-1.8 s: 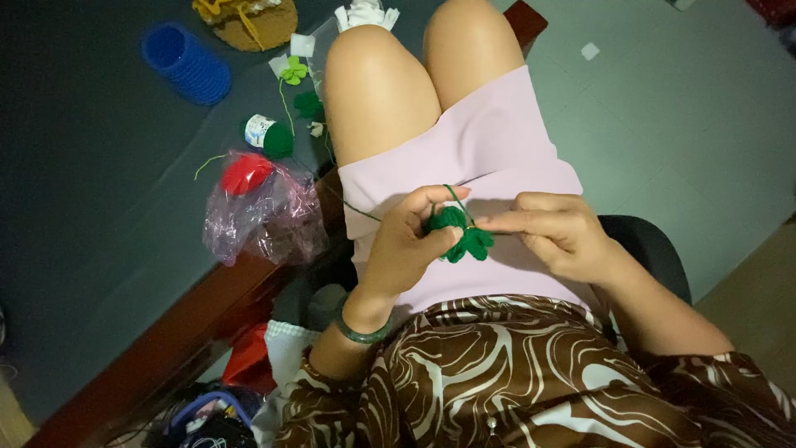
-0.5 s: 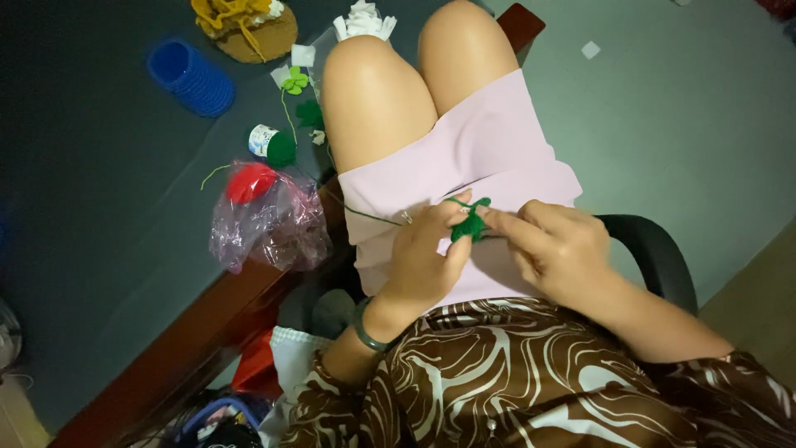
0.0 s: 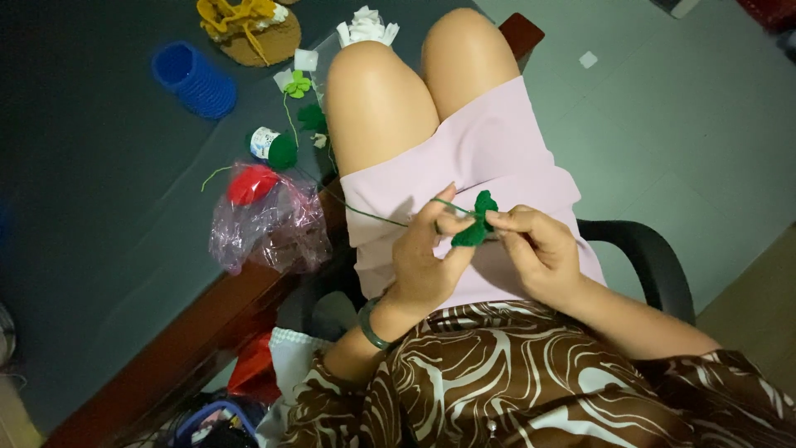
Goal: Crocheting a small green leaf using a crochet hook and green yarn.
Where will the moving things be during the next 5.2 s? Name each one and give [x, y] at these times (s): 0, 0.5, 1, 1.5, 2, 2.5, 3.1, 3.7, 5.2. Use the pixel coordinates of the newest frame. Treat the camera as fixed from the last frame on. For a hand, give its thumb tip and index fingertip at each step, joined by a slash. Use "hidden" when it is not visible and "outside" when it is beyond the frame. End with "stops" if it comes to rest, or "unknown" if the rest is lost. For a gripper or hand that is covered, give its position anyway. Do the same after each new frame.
dark green crocheted leaf with working yarn: [478, 221] [458, 235] [452, 233] [458, 229] [464, 233] [469, 233] [474, 229] [474, 225] [455, 238]
gold crochet hook: hidden [502, 226] [503, 229] [477, 228] [489, 229] [476, 225] [486, 219] hidden [493, 227]
left hand: [473, 224]/[452, 189] [458, 239]/[442, 180] [444, 239]/[447, 181] [462, 234]/[466, 190] [458, 239]/[458, 188] [468, 224]/[471, 180] [463, 227]/[470, 203] [467, 222]/[477, 203] [452, 246]/[425, 166]
right hand: [498, 227]/[486, 219] [515, 228]/[482, 222] [514, 229]/[474, 226] [524, 232]/[480, 224] [510, 234]/[473, 223] [507, 230]/[473, 220] [501, 231]/[482, 216] [496, 226]/[487, 212] [519, 228]/[503, 228]

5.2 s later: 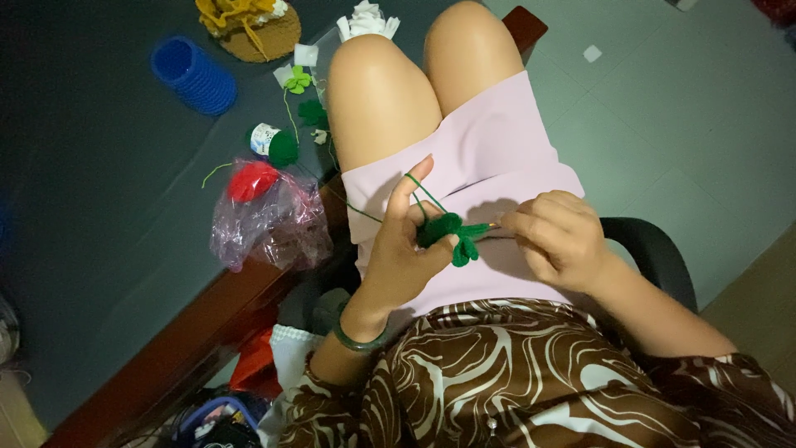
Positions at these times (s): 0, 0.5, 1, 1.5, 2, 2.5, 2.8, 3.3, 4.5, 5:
left hand: [452, 245]/[424, 164] [446, 248]/[430, 167] [445, 248]/[437, 171] [452, 242]/[442, 170] [465, 233]/[446, 170] [455, 218]/[450, 174] [458, 221]/[451, 177] [457, 226]/[449, 184] [469, 233]/[463, 179] [476, 222]/[440, 164]
right hand: [520, 226]/[503, 226] [521, 226]/[502, 232] [521, 225]/[506, 233] [511, 230]/[501, 234] [507, 233]/[494, 229] [499, 233]/[472, 218] [504, 236]/[477, 223] [506, 239]/[476, 228] [501, 235]/[471, 223] [499, 225]/[496, 196]

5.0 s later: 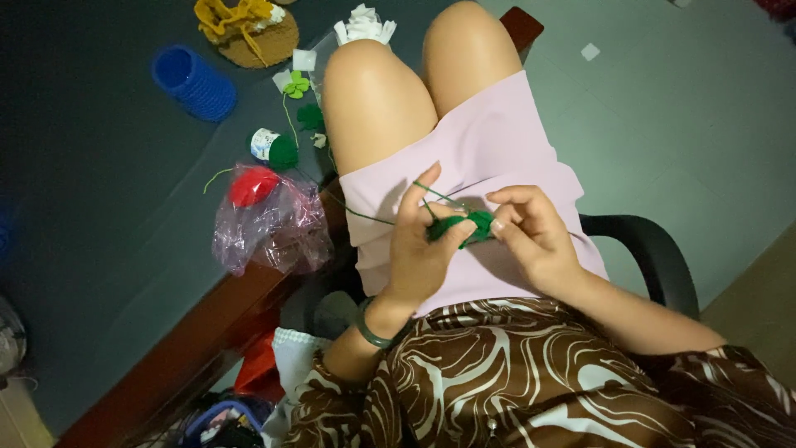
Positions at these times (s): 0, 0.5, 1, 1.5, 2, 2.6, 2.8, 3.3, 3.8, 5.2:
dark green crocheted leaf with working yarn: [465, 228] [458, 238] [451, 240] [448, 239] [453, 240] [456, 238] [461, 238] [463, 237] [450, 240] [452, 235]
left hand: [473, 222]/[436, 166] [468, 236]/[430, 163] [460, 241]/[432, 165] [462, 248]/[437, 167] [465, 242]/[442, 170] [462, 233]/[451, 172] [464, 230]/[468, 183] [472, 228]/[439, 168] [461, 239]/[427, 166] [464, 229]/[417, 156]
right hand: [496, 225]/[492, 195] [516, 213]/[502, 216] [524, 217]/[504, 219] [515, 221]/[503, 229] [510, 229]/[498, 228] [514, 233]/[477, 223] [500, 229]/[472, 222] [496, 224]/[496, 213] [519, 219]/[501, 219] [503, 218]/[495, 213]

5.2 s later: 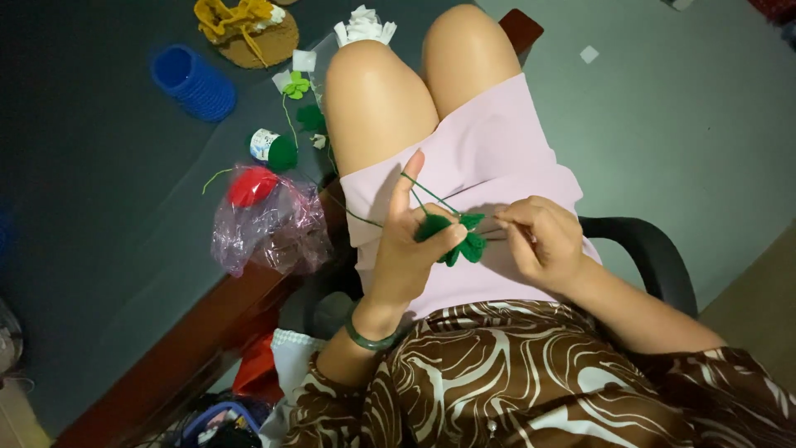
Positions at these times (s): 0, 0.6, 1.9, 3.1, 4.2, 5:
left hand: [465, 231]/[418, 157] [460, 244]/[418, 159] [463, 238]/[431, 163] [465, 243]/[423, 164] [452, 244]/[427, 162] [463, 243]/[437, 168]
right hand: [503, 219]/[496, 215] [522, 221]/[506, 222] [500, 234]/[472, 214] [512, 227]/[500, 224] [510, 222]/[498, 233] [495, 232]/[468, 215]

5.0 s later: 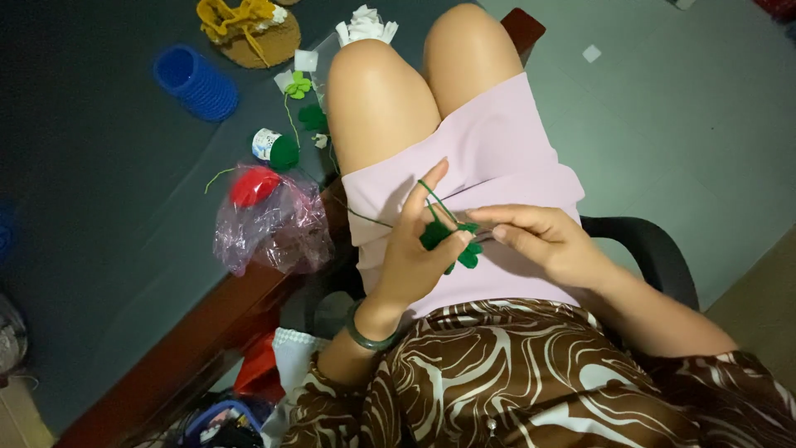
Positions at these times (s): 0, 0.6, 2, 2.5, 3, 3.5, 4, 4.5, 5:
dark green crocheted leaf with working yarn: [451, 244] [463, 243] [451, 248] [452, 248] [460, 245] [452, 256] stops
right hand: [496, 232]/[469, 215] [492, 225]/[485, 207] [512, 229]/[500, 231] [508, 229]/[499, 229] [492, 227]/[491, 217] [505, 222]/[500, 220] [521, 225]/[514, 232] [515, 227]/[510, 231] [502, 229]/[491, 234]

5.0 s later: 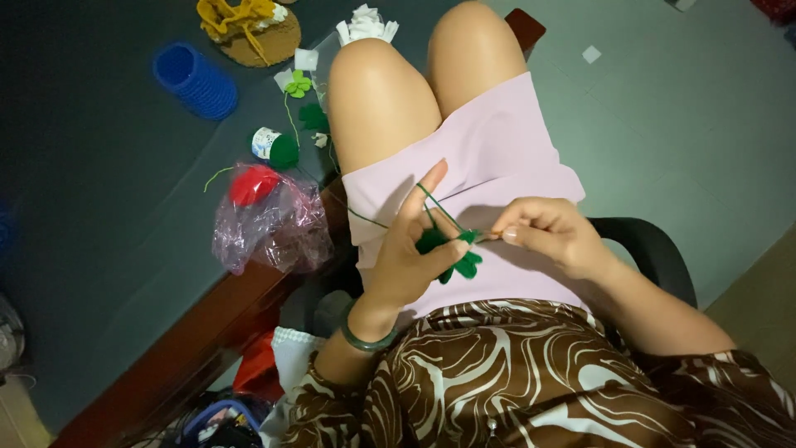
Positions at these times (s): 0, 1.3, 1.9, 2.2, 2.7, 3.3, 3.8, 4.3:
dark green crocheted leaf with working yarn: [450, 255] [460, 248] [449, 254] [446, 255] [441, 258] [447, 242] [468, 218] [471, 216]
gold crochet hook: [491, 235] [481, 224] [481, 226] [481, 227] [482, 235] [483, 230] [495, 193] [499, 186]
left hand: [462, 248]/[437, 165] [471, 231]/[450, 171] [463, 237]/[438, 160] [463, 245]/[438, 163] [453, 250]/[447, 169] [456, 239]/[457, 169] [463, 227]/[456, 167] [461, 226]/[450, 164]
right hand: [503, 229]/[492, 234] [481, 229]/[473, 214] [497, 228]/[487, 224] [505, 227]/[494, 229] [516, 228]/[499, 234] [495, 231]/[472, 213] [508, 199]/[488, 185] [513, 205]/[492, 186]

